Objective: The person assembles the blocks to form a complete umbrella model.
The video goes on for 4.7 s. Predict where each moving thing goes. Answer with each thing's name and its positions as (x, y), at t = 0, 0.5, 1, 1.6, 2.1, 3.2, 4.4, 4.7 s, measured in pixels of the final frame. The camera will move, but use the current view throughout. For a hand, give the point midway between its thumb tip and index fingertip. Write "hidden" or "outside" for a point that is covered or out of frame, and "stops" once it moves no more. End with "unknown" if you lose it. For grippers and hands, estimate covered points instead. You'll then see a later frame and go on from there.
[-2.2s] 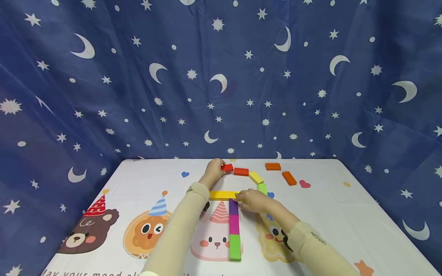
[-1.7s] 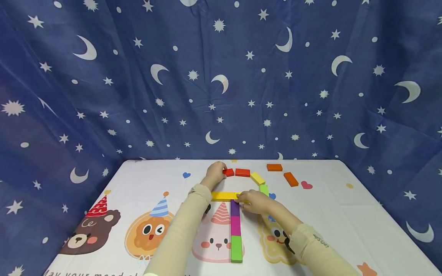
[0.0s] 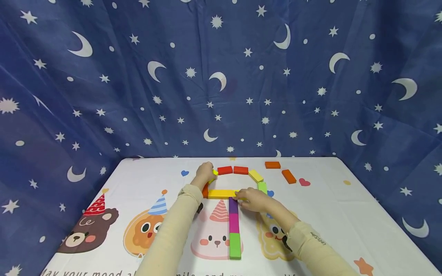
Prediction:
left hand: (214, 173) (214, 173) (211, 172) (221, 190) (232, 207) (229, 202) stops
right hand: (236, 201) (236, 202) (236, 201) (238, 199) (246, 197) (269, 194) unknown

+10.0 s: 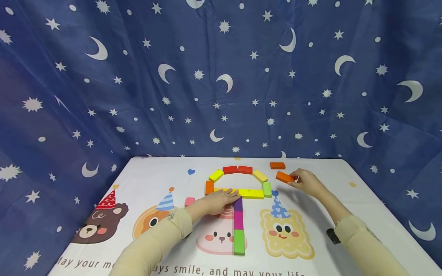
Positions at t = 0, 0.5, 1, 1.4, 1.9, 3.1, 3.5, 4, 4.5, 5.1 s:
orange block: (285, 178) (278, 180) (270, 184) (256, 194) (238, 213) (229, 267) stops
right hand: (288, 181) (281, 183) (272, 186) (258, 195) (242, 215) (231, 264) stops

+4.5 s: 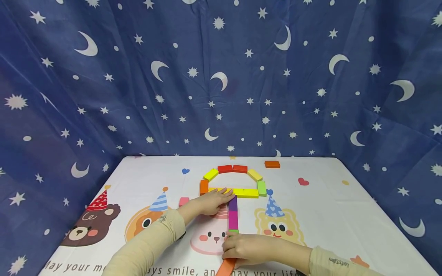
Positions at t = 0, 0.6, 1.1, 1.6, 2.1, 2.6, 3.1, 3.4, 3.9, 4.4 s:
right hand: (228, 262) (229, 263) (228, 251) (247, 206) (262, 193) (273, 171) stops

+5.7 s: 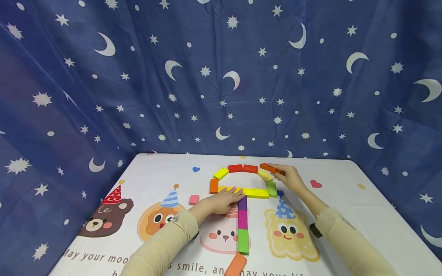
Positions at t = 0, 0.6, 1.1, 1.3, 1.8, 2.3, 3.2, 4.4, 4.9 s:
orange block: (269, 168) (265, 174) (259, 186) (258, 195) (254, 215) (237, 236) (215, 253) (215, 264) (216, 263)
right hand: (270, 169) (266, 175) (261, 188) (260, 196) (256, 215) (241, 236) (215, 255) (209, 267) (211, 264)

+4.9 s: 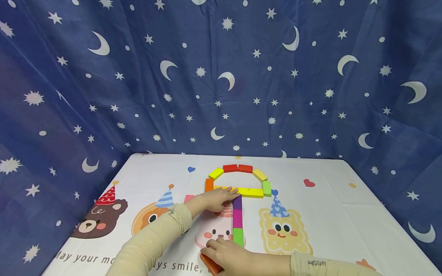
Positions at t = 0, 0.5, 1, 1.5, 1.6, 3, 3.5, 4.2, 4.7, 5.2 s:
right hand: (206, 263) (204, 264) (218, 259) (241, 250) (242, 250) (244, 245) stops

